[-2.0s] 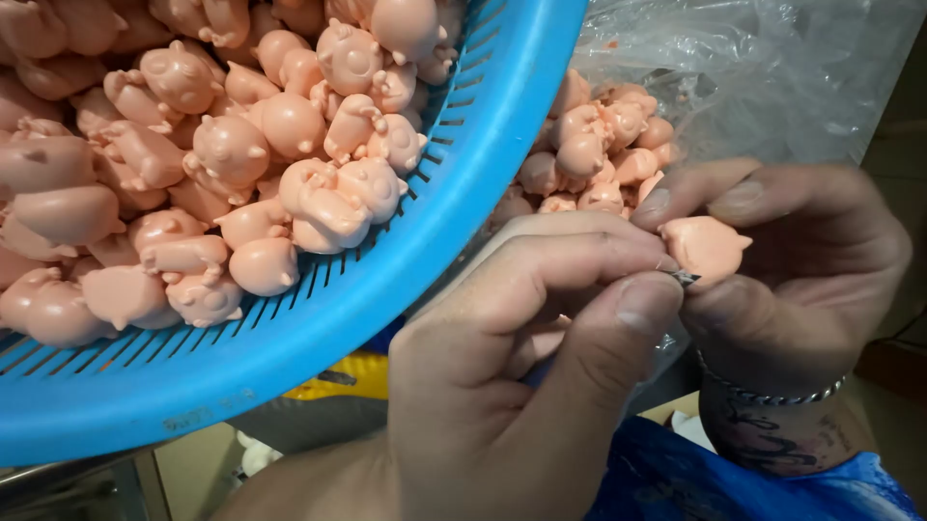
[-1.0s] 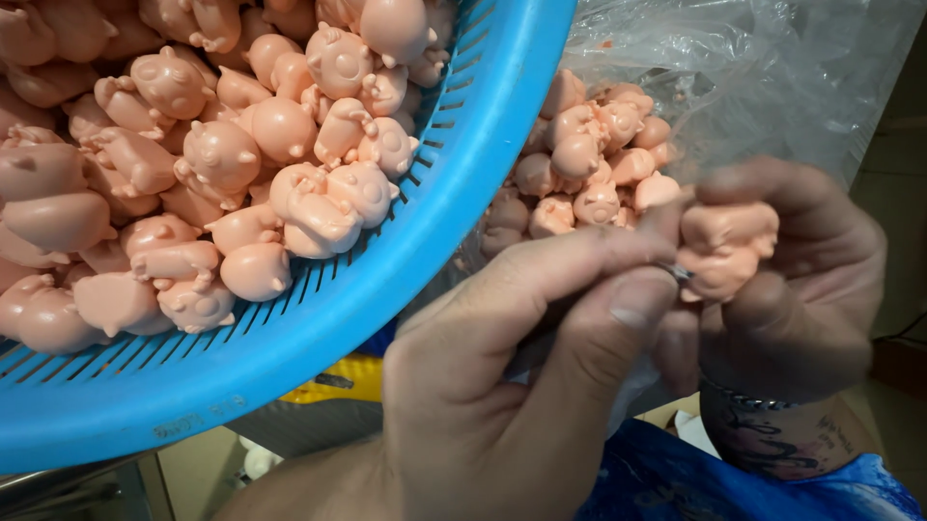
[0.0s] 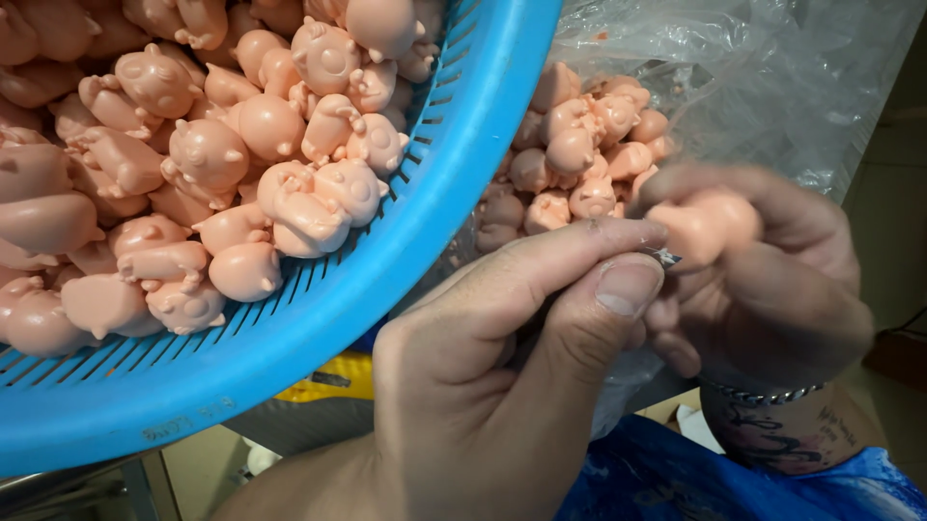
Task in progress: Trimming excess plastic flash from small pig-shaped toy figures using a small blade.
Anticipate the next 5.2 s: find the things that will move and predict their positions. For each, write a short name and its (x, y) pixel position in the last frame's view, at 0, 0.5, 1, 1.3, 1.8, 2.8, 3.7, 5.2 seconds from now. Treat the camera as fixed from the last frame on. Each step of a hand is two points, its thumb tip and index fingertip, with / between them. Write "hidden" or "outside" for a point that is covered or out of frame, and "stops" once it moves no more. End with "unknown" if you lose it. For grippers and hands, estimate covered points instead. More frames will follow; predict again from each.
small metal trimming blade: (665, 258) (673, 259) (682, 268) (677, 266) (680, 268) (700, 282) hidden (655, 260)
pink plastic pig figure: (704, 230) (706, 232) (706, 239) (707, 241) (710, 242) (717, 250) (742, 252) (688, 259)
left hand: (632, 287)/(662, 244) (644, 289)/(662, 238) (654, 296)/(648, 239) (647, 296)/(645, 242) (654, 303)/(655, 251) (660, 306)/(646, 231) (692, 337)/(709, 334) (643, 289)/(629, 253)
right hand: (741, 249)/(661, 191) (735, 280)/(700, 181) (749, 277)/(677, 207) (728, 279)/(676, 207) (727, 285)/(676, 208) (734, 303)/(700, 201) (728, 293)/(729, 158) (670, 294)/(705, 202)

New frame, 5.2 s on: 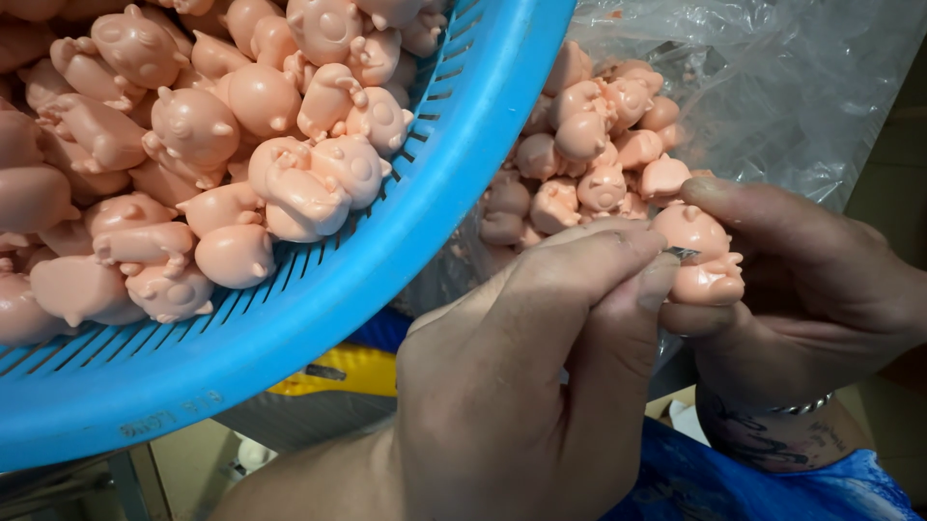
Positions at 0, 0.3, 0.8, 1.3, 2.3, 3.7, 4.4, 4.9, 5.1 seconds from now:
small metal trimming blade: (681, 253) (682, 261) (695, 262) (693, 260) (697, 271) hidden hidden outside outside
pink plastic pig figure: (700, 256) (697, 260) (708, 259) (704, 263) (702, 266) (756, 253) hidden hidden hidden
left hand: (667, 285)/(652, 245) (668, 292)/(661, 253) (668, 291)/(659, 249) (660, 291)/(654, 258) (683, 299)/(678, 265) (730, 340)/(735, 304) (803, 480)/(828, 491) outside (753, 492)/(811, 513)
right hand: (680, 292)/(719, 196) (679, 282)/(714, 198) (696, 291)/(726, 197) (699, 300)/(718, 206) (682, 309)/(717, 208) (743, 291)/(765, 187) outside unknown

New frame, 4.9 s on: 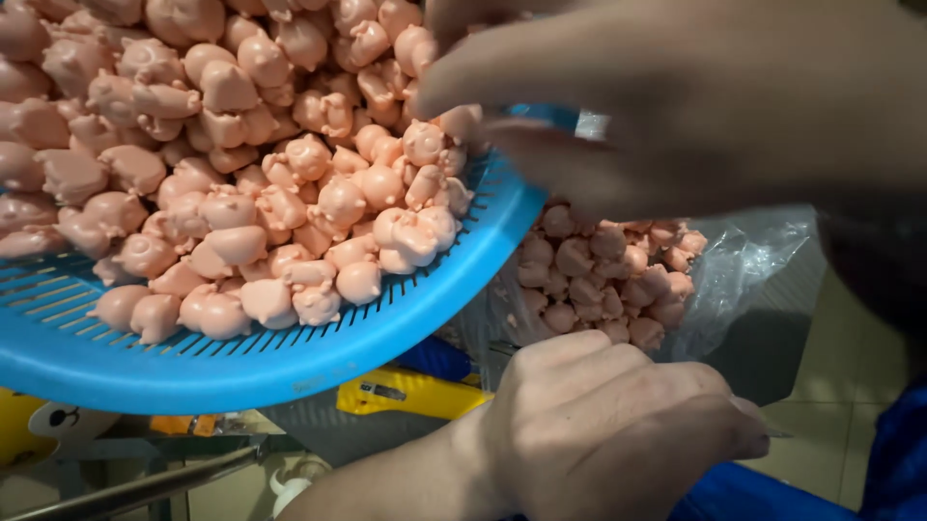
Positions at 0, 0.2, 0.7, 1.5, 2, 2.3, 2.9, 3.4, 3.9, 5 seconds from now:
small metal trimming blade: (772, 433) (763, 426) (734, 410) (695, 343) (673, 306) (662, 308) (668, 304) (681, 301) (688, 296) (703, 297)
pink plastic pig figure: hidden hidden (662, 147) (703, 285) (711, 294) (700, 286) (683, 283) (684, 281) (687, 278) (729, 284)
left hand: (723, 416)/(755, 415) (723, 402)/(748, 402) (706, 416)/(715, 411) (668, 335)/(665, 309) (657, 325)/(657, 306) (648, 324)/(657, 314) (653, 321)/(663, 305) (668, 320)/(673, 303) (676, 314)/(678, 301) (687, 314)/(692, 290)
right hand: (603, 118)/(549, 97) (490, 154)/(406, 181) (792, 193)/(760, 137) (712, 323)/(725, 254) (716, 334)/(730, 259) (707, 322)/(733, 260) (682, 309)/(697, 263) (679, 298)/(701, 262) (686, 307)/(704, 257) (712, 340)/(719, 267)

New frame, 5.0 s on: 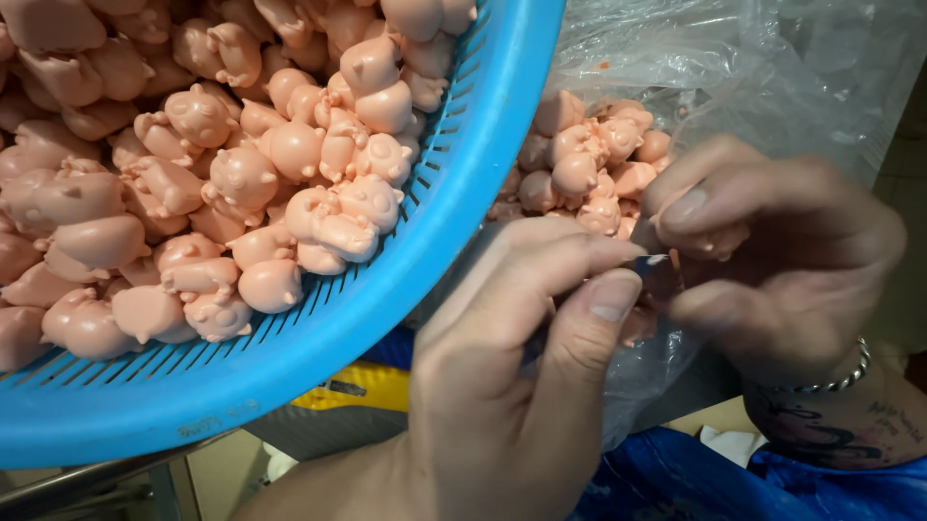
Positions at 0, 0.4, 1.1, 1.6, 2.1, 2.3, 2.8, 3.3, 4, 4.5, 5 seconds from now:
small metal trimming blade: (647, 262) (640, 267) (660, 286) (670, 331) (673, 303) (671, 304) (655, 286) (640, 295) (640, 298) (627, 268) (623, 259)
pink plastic pig figure: (704, 236) (704, 243) (703, 257) (727, 252) (694, 237) (688, 234) (690, 230) (680, 257) (706, 249) (666, 266) (666, 263)
left hand: (624, 288)/(632, 252) (612, 301)/(620, 251) (635, 319)/(616, 279) (650, 360)/(616, 310) (655, 331)/(642, 292) (649, 336)/(638, 289) (630, 308)/(626, 277) (622, 330)/(611, 287) (616, 322)/(610, 285) (606, 309)/(609, 276) (600, 293)/(601, 266)
right hand: (679, 311)/(691, 213) (801, 207)/(753, 190) (726, 298)/(707, 212) (730, 299)/(730, 196) (724, 270)/(699, 148) (739, 256)/(725, 181) (702, 303)/(700, 177) (696, 288)/(655, 206) (768, 243)/(694, 196) (731, 264)/(633, 202) (720, 242)/(634, 207)

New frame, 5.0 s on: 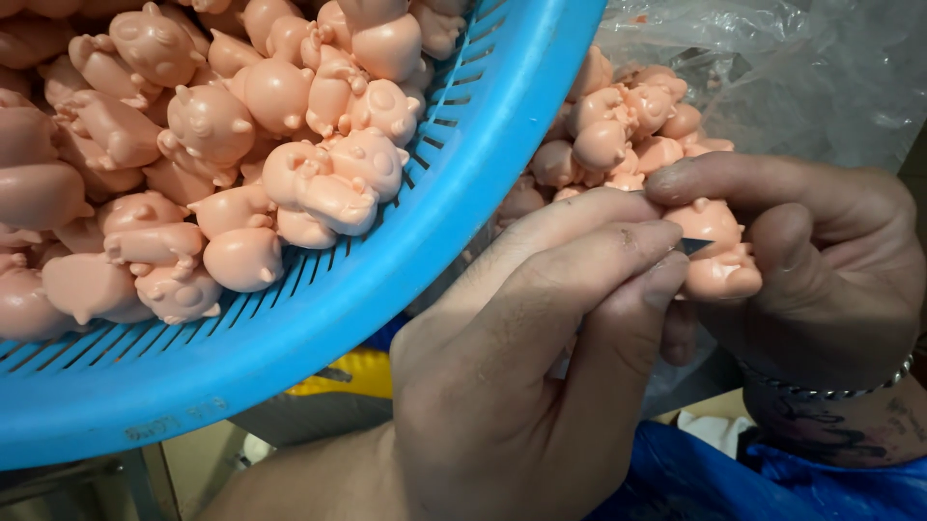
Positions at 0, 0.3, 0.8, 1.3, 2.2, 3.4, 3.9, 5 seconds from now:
small metal trimming blade: (692, 246) (700, 243) (707, 248) (712, 242) (726, 250) hidden hidden (724, 291)
pink plastic pig figure: (711, 252) (712, 248) (714, 246) (714, 244) (719, 243) (742, 204) (741, 204) (757, 244)
left hand: (656, 286)/(663, 254) (667, 278)/(681, 246) (673, 286)/(694, 250) (673, 285)/(694, 245) (681, 300)/(713, 248) (822, 476)/(858, 484) (787, 484)/(872, 512) (685, 321)/(684, 277)
right hand: (787, 231)/(674, 186) (787, 228)/(679, 184) (784, 213)/(670, 190) (786, 210)/(670, 187) (791, 202)/(672, 185) (833, 167)/(745, 121) (835, 210)/(741, 120) (797, 282)/(780, 178)

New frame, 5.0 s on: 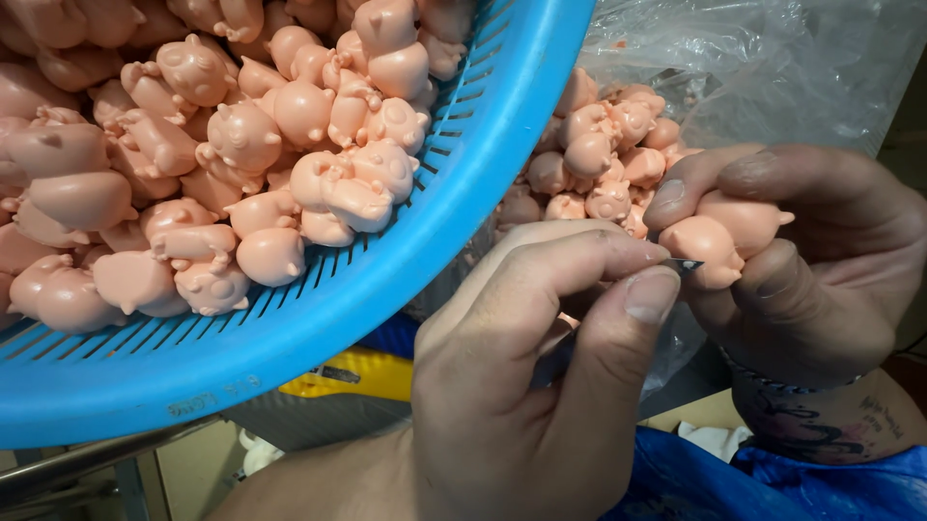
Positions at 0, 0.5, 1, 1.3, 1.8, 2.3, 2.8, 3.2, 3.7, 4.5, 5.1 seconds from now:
small metal trimming blade: (685, 265) (679, 264) (683, 268) (689, 269) (688, 261) (690, 261) (703, 270) (692, 258) (690, 260) (689, 259) (715, 279)
pink plastic pig figure: (721, 237) (716, 234) (716, 238) (713, 237) (711, 225) (709, 226) (704, 221) (705, 223) (702, 224) (702, 223) (690, 220)
left hand: (655, 292)/(654, 256) (653, 291)/(652, 255) (663, 294)/(655, 257) (666, 299)/(664, 263) (661, 287)/(653, 252) (661, 291)/(654, 251) (673, 300)/(664, 266) (662, 288)/(649, 247) (661, 291)/(654, 251) (666, 288)/(647, 247) (680, 307)/(667, 272)
right hand: (755, 268)/(738, 181) (749, 264)/(734, 174) (738, 269)/(728, 180) (762, 254)/(720, 179) (765, 245)/(719, 174) (762, 244)/(714, 170) (757, 245)/(713, 170) (769, 248)/(700, 176) (761, 247)/(694, 180) (775, 241)/(690, 177) (745, 228)/(680, 172)

